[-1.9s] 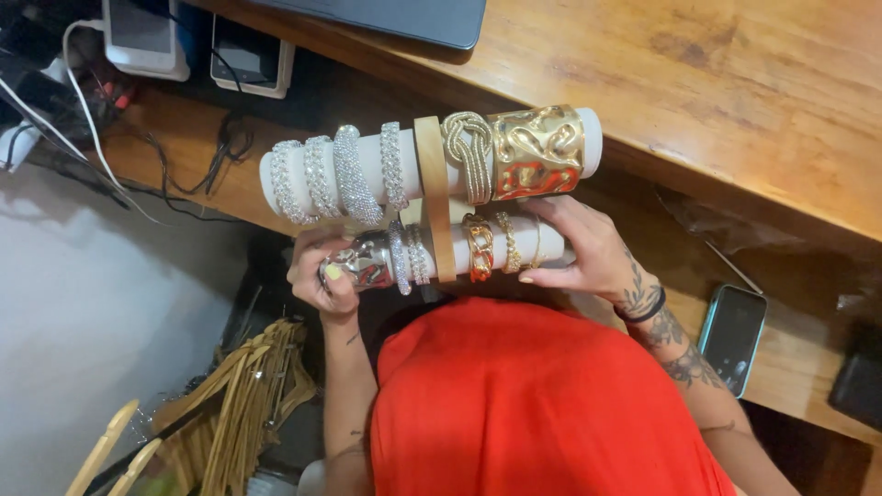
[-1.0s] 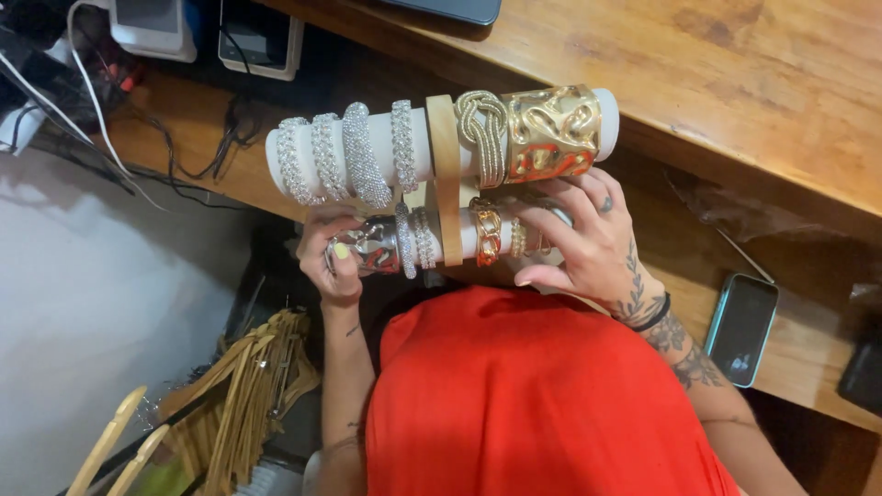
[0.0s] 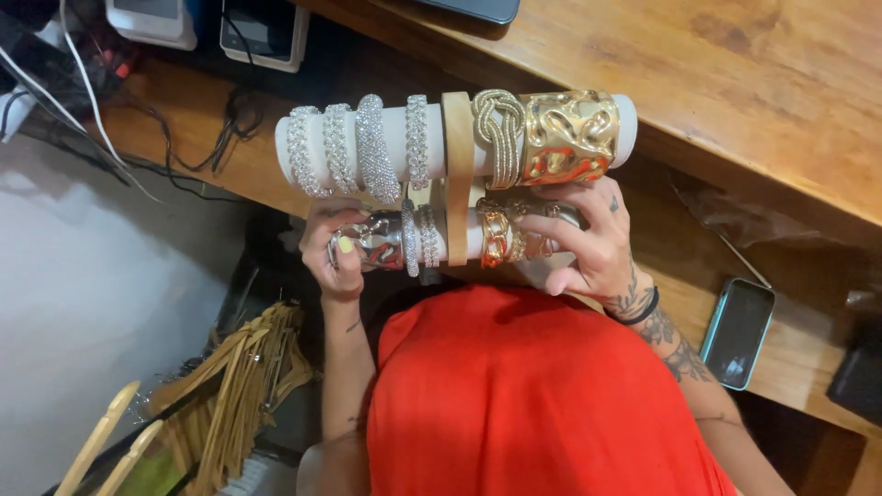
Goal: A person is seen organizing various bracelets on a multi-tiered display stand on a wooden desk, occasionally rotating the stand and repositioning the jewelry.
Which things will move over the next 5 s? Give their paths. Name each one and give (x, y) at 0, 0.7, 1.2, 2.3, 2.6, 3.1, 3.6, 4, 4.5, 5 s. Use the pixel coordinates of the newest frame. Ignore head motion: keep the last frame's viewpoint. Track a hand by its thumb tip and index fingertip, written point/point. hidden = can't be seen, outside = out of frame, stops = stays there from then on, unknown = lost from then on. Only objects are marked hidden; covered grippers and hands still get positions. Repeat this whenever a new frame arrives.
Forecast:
left hand: (347, 242)/(363, 217) (348, 242)/(363, 217) (345, 245)/(363, 216) (344, 245)/(362, 217) (343, 245)/(363, 217) (344, 245)/(363, 219) (346, 242)/(362, 217) (344, 243)/(362, 217) (346, 238)/(365, 215) (363, 270)/(335, 212)
right hand: (553, 305)/(524, 227) (563, 303)/(522, 224) (565, 285)/(525, 211) (552, 307)/(522, 240) (555, 301)/(522, 224) (551, 302)/(521, 231) (541, 251)/(551, 212) (545, 248)/(546, 216) (485, 271)/(487, 225) (522, 287)/(520, 225)

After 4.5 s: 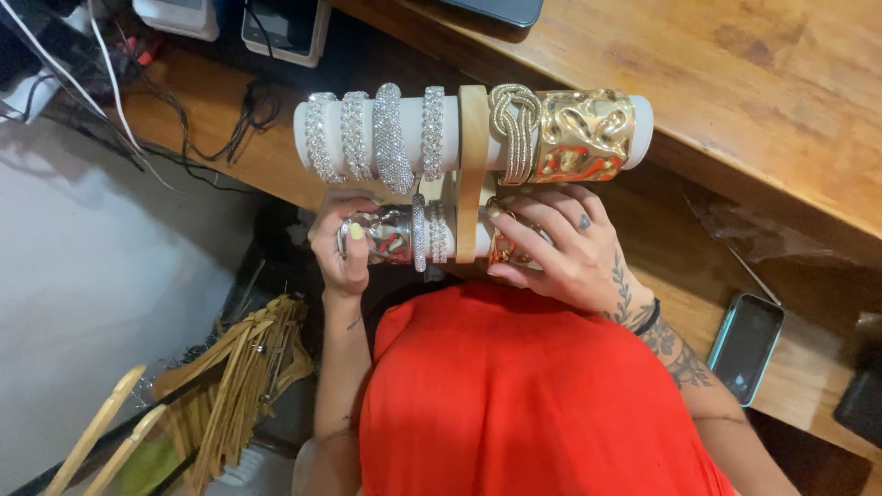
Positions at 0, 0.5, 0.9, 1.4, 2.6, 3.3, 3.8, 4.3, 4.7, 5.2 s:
two-tier bracelet display stand: (471, 172) (474, 173) (476, 175) (471, 179) (517, 194) (521, 200) (522, 196) (520, 193) (521, 197) (529, 203)
silver rhinestone bracelet: (317, 136) (320, 138) (322, 139) (319, 143) (377, 172) (383, 178) (377, 167) (375, 170) (378, 176) (384, 167)
silver rhinestone bracelet: (353, 135) (358, 137) (359, 138) (355, 141) (407, 168) (411, 173) (411, 164) (410, 161) (410, 167) (420, 166)
thin gold bow bracelet: (567, 227) (563, 225) (565, 223) (559, 228) (596, 237) (599, 242) (597, 243) (595, 240) (597, 243) (599, 252)
left hand: (355, 226)/(375, 204) (370, 258)/(346, 199) (383, 268)/(350, 210) (336, 213)/(252, 128) (412, 225)/(375, 127) (418, 222)/(403, 130) (406, 224)/(379, 115) (412, 219)/(379, 123) (415, 220)/(399, 146) (412, 201)/(398, 115)
right hand: (492, 265)/(496, 219) (528, 284)/(529, 222) (530, 275)/(550, 225) (586, 262)/(582, 211) (619, 256)/(616, 216) (622, 265)/(618, 224) (620, 268)/(615, 227) (616, 264)/(614, 224) (617, 265)/(613, 226) (625, 270)/(610, 238)

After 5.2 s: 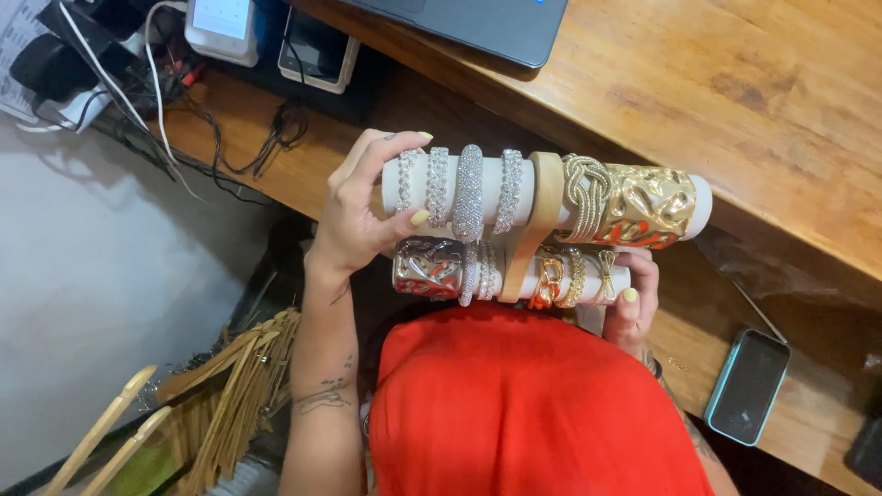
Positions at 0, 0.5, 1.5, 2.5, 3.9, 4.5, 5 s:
silver rhinestone bracelet: (407, 182) (401, 182) (404, 190) (394, 194) (395, 206) (402, 201) (407, 191)
left hand: (430, 214)/(421, 135) (417, 255)/(409, 134) (414, 252)/(403, 129) (373, 250)/(400, 130) (453, 237)/(443, 164) (449, 239)/(421, 150) (425, 238)/(416, 162)

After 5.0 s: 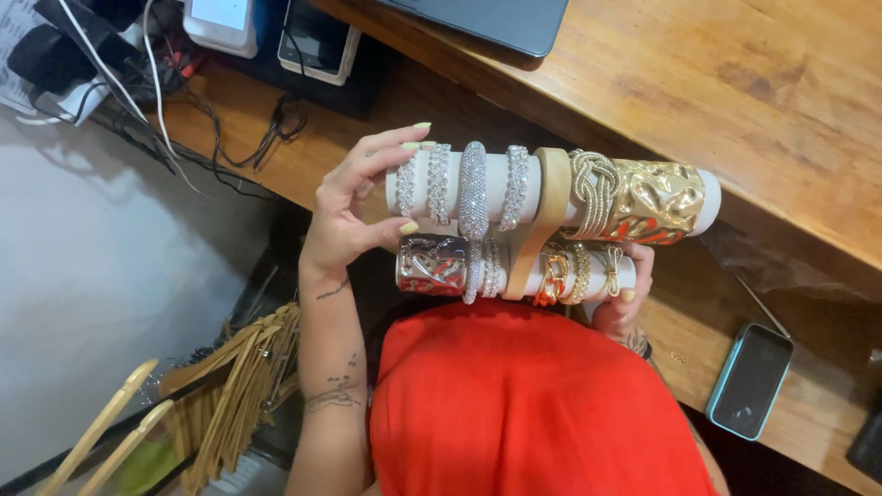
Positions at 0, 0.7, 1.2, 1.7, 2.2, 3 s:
two-tier bracelet display stand: (547, 222) (596, 231) (592, 231) (585, 231) (573, 226) (577, 226)
silver rhinestone bracelet: (407, 183) (397, 158) (391, 159) (375, 160) (375, 160) hidden
silver rhinestone bracelet: (438, 183) (510, 165) (499, 178) (484, 184) (461, 190) (459, 185)
thin gold bow bracelet: (612, 270) (634, 296) (638, 287) (635, 286) stops
left hand: (425, 230)/(416, 153) (408, 180)/(407, 129) (411, 143)/(396, 94) (489, 236)/(486, 134) (470, 228)/(472, 159) (465, 226)/(475, 151)
right hand: (627, 284)/(616, 249) (630, 288)/(622, 256) (629, 296)/(631, 261) (616, 292)/(644, 265) (649, 304)/(644, 258) (648, 304)/(643, 260)

